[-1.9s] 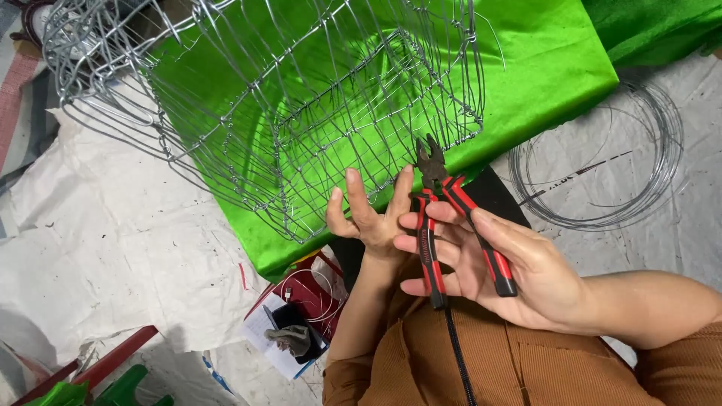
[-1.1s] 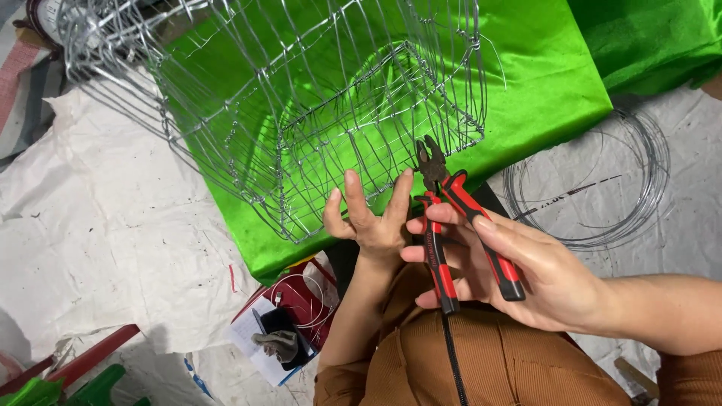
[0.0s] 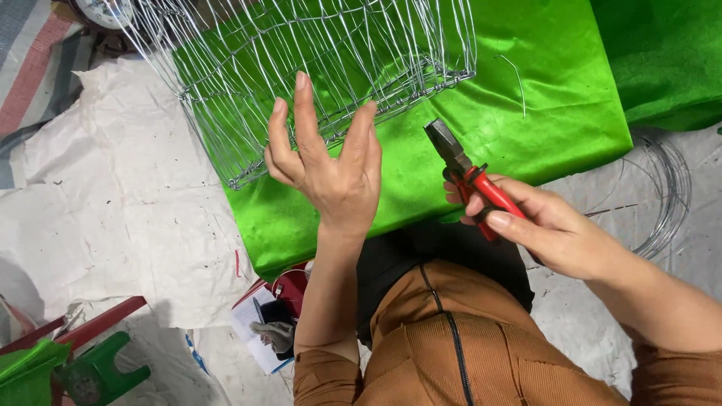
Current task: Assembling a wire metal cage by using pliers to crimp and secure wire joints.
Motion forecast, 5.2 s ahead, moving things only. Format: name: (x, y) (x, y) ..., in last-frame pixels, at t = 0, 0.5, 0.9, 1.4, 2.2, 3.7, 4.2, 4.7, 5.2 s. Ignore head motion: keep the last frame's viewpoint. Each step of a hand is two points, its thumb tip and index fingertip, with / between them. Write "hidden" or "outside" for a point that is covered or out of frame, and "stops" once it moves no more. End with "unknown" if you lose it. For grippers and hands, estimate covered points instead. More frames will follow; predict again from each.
red and black pliers: (470, 180) (458, 157) (447, 151) (446, 141) (440, 140) (442, 149) (440, 141) (444, 138) (442, 151)
left hand: (355, 107)/(373, 105) (360, 131)/(380, 124) (367, 131)/(383, 136) (364, 131)/(383, 138) (379, 139)/(380, 138) (382, 142)/(382, 142) (382, 141)/(382, 143) (384, 144)/(385, 144) (386, 133)/(389, 138)
right hand: (490, 219)/(464, 214) (455, 192)/(465, 193) (451, 193)/(424, 151) (453, 174)/(430, 159) (452, 175)/(436, 162) (465, 157)/(465, 173) (436, 163)/(439, 168) (434, 153)/(441, 151) (440, 176)/(435, 176)

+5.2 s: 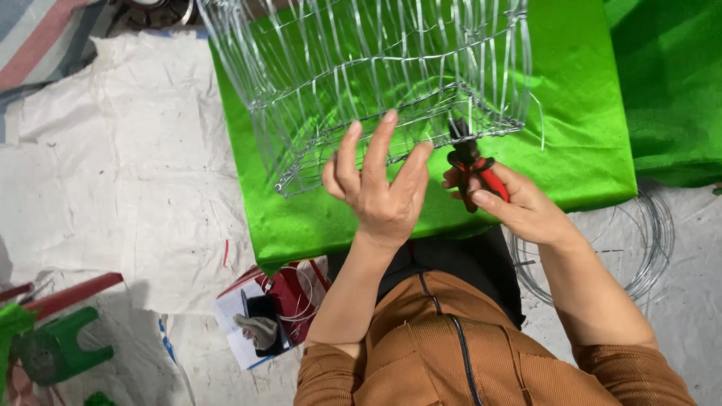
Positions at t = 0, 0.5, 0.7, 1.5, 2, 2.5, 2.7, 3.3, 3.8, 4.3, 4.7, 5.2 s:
wire mesh cage: (372, 77) (505, 76) (501, 92) (373, 122) (371, 121) (356, 106) (358, 98) (358, 92) (369, 114) (385, 120) (388, 122) (383, 139)
red and black pliers: (473, 169) (569, 196) (563, 204) (473, 216) (469, 229) (430, 202) (421, 193) (412, 188) (418, 206) (423, 211) (426, 218) (430, 231)
left hand: (426, 146)/(428, 151) (556, 148)/(557, 142) (543, 172)/(541, 162) (414, 180)/(427, 182) (381, 171)/(393, 165) (374, 129)/(385, 127) (365, 123)/(377, 117) (368, 129)/(372, 117) (357, 176)/(369, 149) (287, 213)/(280, 190) (276, 205)/(246, 185) (325, 186)/(231, 155)
right hand: (467, 193)/(462, 192) (567, 219)/(563, 214) (558, 230)/(554, 223) (482, 244)/(466, 237) (486, 247)/(477, 254) (447, 221)/(434, 227) (435, 214)/(410, 209) (423, 208)/(394, 199) (429, 228)/(401, 221) (433, 236)/(408, 229) (437, 244)/(418, 240) (442, 257)/(415, 246)

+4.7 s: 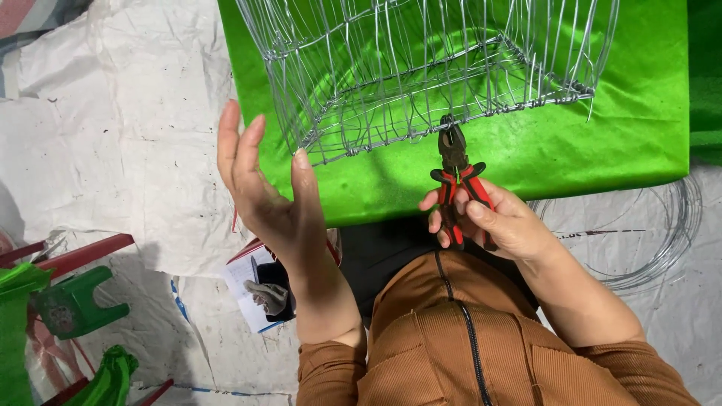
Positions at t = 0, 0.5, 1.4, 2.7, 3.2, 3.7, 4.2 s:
wire mesh cage: (426, 62) (425, 77) (401, 95) (376, 125) (381, 126) (382, 122) (376, 115)
red and black pliers: (459, 180) (460, 195) (547, 265) (496, 271) (493, 266) (540, 265) (547, 254)
left hand: (292, 152)/(259, 124) (349, 133)/(241, 85) (378, 193)/(288, 151) (384, 219)/(313, 210) (390, 221)/(319, 210) (385, 218)/(314, 205) (372, 204)/(297, 185)
right hand: (470, 209)/(446, 204) (472, 225)/(440, 211) (567, 293)/(536, 296) (506, 285)/(471, 278) (501, 283)/(473, 267) (549, 287)/(519, 271) (557, 276)/(524, 260)

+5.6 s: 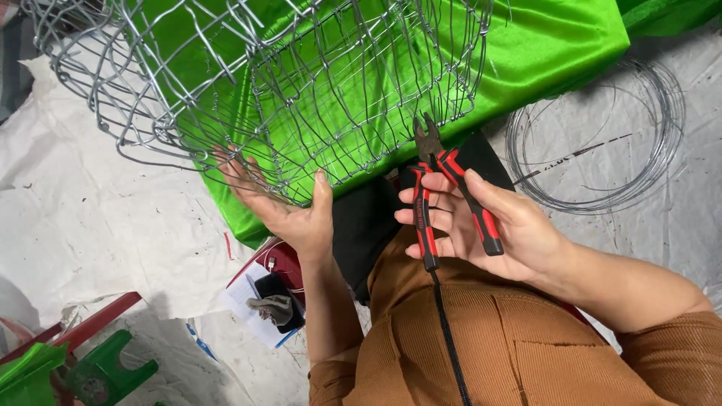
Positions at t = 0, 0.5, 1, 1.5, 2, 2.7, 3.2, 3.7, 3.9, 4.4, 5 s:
wire mesh cage: (288, 81) (288, 80) (283, 79) (282, 75) (280, 76) (295, 69) (292, 48) (294, 35) (293, 42) (280, 31) (266, 33)
red and black pliers: (440, 180) (437, 175) (434, 172) (431, 168) (428, 171) (439, 173) (425, 150) (414, 153) (416, 147) (415, 115) (396, 109)
left hand: (315, 170)/(231, 172) (321, 173)/(239, 174) (322, 172)/(236, 174) (323, 170)/(238, 175) (317, 171)/(239, 175) (287, 140)/(185, 135) (255, 101)/(127, 78) (246, 89)/(122, 68) (228, 70)/(105, 50) (195, 28)/outside (190, 24)/outside
right hand: (469, 174)/(423, 183) (472, 161)/(428, 171) (468, 163)/(426, 171) (456, 162)/(426, 176) (456, 166)/(425, 182) (459, 200)/(432, 201) (447, 185)/(419, 180) (440, 174)/(416, 176) (440, 167)/(415, 173) (441, 127)/(418, 142) (424, 126)/(400, 138)

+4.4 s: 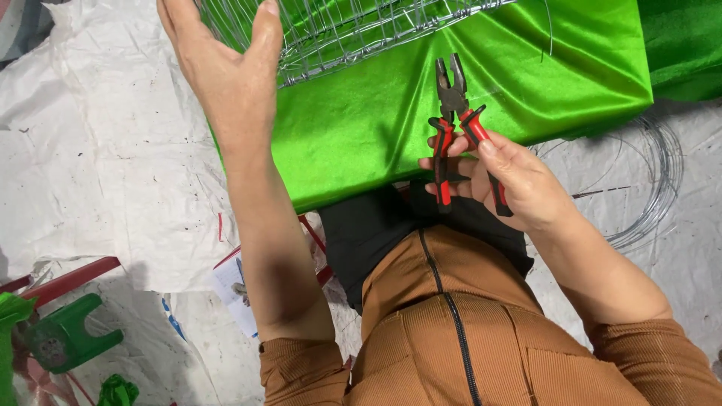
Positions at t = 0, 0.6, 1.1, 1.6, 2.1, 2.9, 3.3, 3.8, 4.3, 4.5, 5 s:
wire mesh cage: (344, 25) (332, 24) (360, 61) (367, 75) (362, 77) (350, 35) (327, 28) (372, 59) (374, 63) stops
red and black pliers: (458, 130) (445, 120) (448, 154) (443, 179) (441, 185) (460, 180) (466, 176) (456, 196) (447, 166) stops
left hand: (264, 6)/outside (262, 1)/outside (305, 82)/(200, 48) (322, 116)/(231, 101) (324, 125)/(239, 110) (265, 44)/outside (227, 37)/outside (237, 50)/outside (262, 63)/(176, 5) (260, 65)/(179, 7) (269, 79)/(179, 19)
right hand: (483, 146)/(455, 156) (470, 142)/(442, 149) (472, 178)/(445, 182) (463, 200)/(437, 200) (463, 200)/(435, 206) (478, 200)/(450, 198) (483, 199)/(456, 196) (481, 237)/(443, 223) (469, 198)/(436, 194) (474, 191)/(436, 193) (472, 194)/(440, 198)

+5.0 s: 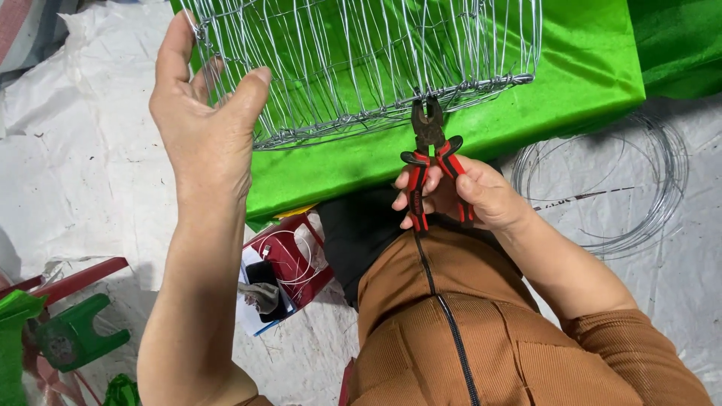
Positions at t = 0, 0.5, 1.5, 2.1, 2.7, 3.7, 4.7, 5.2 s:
wire mesh cage: (361, 62) (364, 66) (372, 61) (376, 67) (377, 65) (375, 57) (355, 49) (352, 57)
red and black pliers: (432, 160) (428, 160) (426, 162) (429, 167) (424, 154) (436, 167) (434, 164) (419, 137)
left hand: (264, 74)/(180, 19) (269, 89)/(186, 32) (280, 112)/(196, 54) (282, 125)/(201, 64) (285, 121)/(201, 61) (284, 97)/(194, 41) (255, 11)/outside (243, 48)/(165, 13)
right hand: (460, 184)/(430, 188) (458, 176)/(431, 191) (448, 170)/(434, 192) (453, 169)/(440, 202) (437, 169)/(423, 186) (453, 195)/(436, 200) (447, 192)/(434, 194) (442, 168)/(415, 163)

